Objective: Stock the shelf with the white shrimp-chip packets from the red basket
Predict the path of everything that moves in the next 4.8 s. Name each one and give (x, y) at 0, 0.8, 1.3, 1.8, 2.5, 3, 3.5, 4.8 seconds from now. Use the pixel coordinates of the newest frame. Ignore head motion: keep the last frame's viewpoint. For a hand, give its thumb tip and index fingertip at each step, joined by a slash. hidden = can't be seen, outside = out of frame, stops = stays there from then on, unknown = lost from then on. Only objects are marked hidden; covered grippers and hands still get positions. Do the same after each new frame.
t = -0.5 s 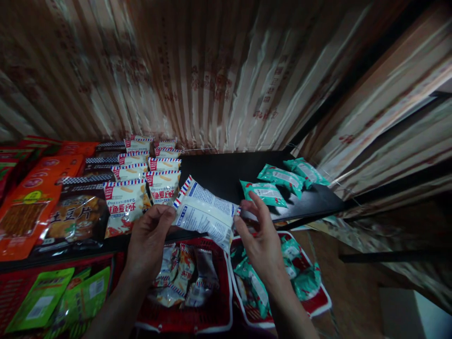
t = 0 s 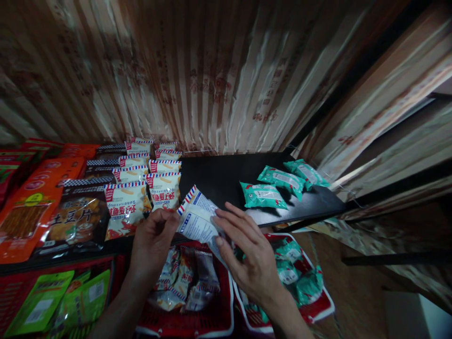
white shrimp-chip packet: (200, 219) (222, 216) (216, 215) (220, 212) (215, 205) (190, 201) (158, 214) (166, 213)
left hand: (181, 214)/(174, 227) (181, 216)/(188, 217) (213, 232)/(210, 220) (215, 231)/(208, 215) (211, 222)/(207, 207) (180, 226)/(176, 209) unknown
right hand: (220, 240)/(211, 220) (224, 233)/(230, 201) (227, 221)/(221, 204) (225, 216)/(222, 205) (220, 214)/(219, 201) (191, 219)/(194, 202) (162, 225)/(171, 208) (170, 226)/(170, 213)

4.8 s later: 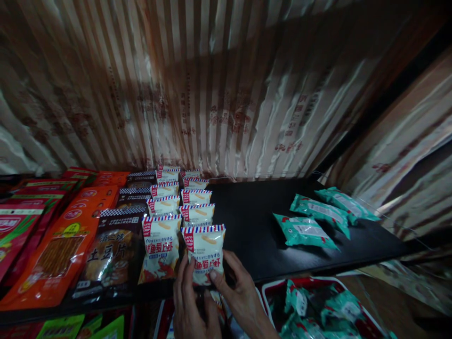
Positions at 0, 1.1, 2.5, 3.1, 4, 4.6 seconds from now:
left hand: (199, 287)/(191, 260) (206, 276)/(188, 255) (205, 272)/(187, 253) (207, 271)/(188, 251) stops
right hand: (212, 270)/(209, 253) (216, 267)/(213, 246) (217, 264)/(218, 241) (216, 265)/(218, 240) (212, 262)/(209, 244) (214, 265)/(215, 241)

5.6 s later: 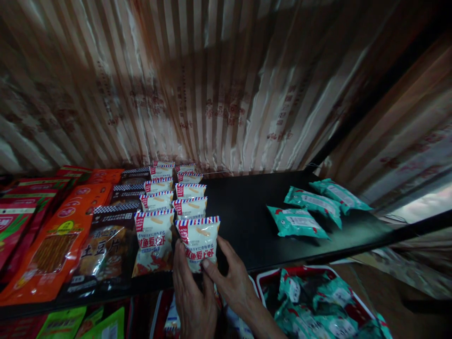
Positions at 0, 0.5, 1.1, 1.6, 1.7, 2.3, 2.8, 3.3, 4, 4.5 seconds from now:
left hand: (202, 265)/(181, 244) (205, 269)/(186, 247) (206, 275)/(190, 251) (209, 301)/(206, 267) (210, 303)/(208, 269) (207, 300)/(201, 265) (205, 299)/(200, 264) (208, 293)/(202, 261) (233, 304)/(234, 270) (239, 290)/(238, 259)
right hand: (207, 260)/(210, 235) (212, 263)/(214, 236) (217, 264)/(219, 237) (213, 262)/(215, 237) (213, 262)/(215, 237) (209, 261)/(209, 238) (208, 261)/(209, 237) (212, 260)/(214, 235) (231, 255)/(229, 233) (240, 253)/(237, 233)

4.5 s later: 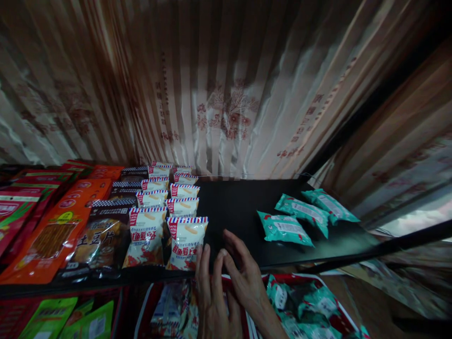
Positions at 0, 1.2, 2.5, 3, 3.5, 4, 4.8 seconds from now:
left hand: (220, 284)/(221, 255) (195, 272)/(192, 248) (193, 278)/(189, 250) (190, 288)/(189, 256) (191, 287)/(189, 257) (192, 287)/(190, 256) (194, 277)/(183, 248)
right hand: (224, 251)/(224, 232) (210, 247)/(212, 231) (201, 254)/(202, 235) (200, 253)/(201, 235) (198, 255)/(199, 236) (198, 254)/(200, 235) (202, 179)/(202, 174)

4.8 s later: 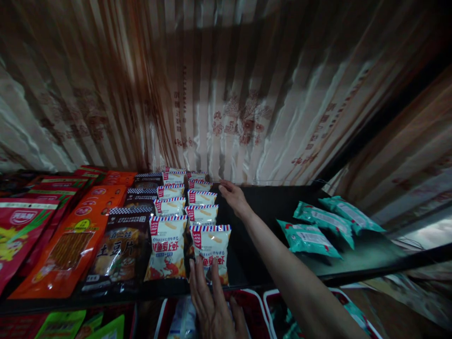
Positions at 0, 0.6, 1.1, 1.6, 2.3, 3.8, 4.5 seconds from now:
white shrimp-chip packet: (210, 253) (211, 252) (209, 250) (209, 250) (209, 250) (206, 250) (205, 244)
left hand: (222, 294)/(212, 262) (225, 300)/(211, 261) (223, 295)/(210, 261) (227, 301)/(209, 259) (226, 299)/(210, 257) (212, 293)/(205, 260) (212, 290)/(206, 257)
right hand: (219, 187)/(218, 182) (206, 182)/(203, 180) (205, 178)/(203, 176) (209, 192)/(209, 194) (211, 193)/(211, 191) (216, 267)/(222, 242) (216, 262)/(220, 243)

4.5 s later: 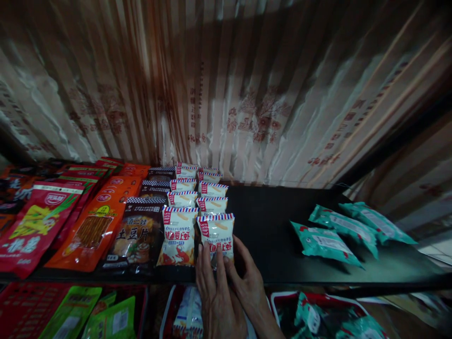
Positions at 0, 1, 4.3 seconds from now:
left hand: (222, 282)/(218, 250) (225, 282)/(222, 251) (218, 265)/(222, 244)
right hand: (228, 256)/(231, 239) (229, 261)/(233, 240) (211, 180)/(210, 176)

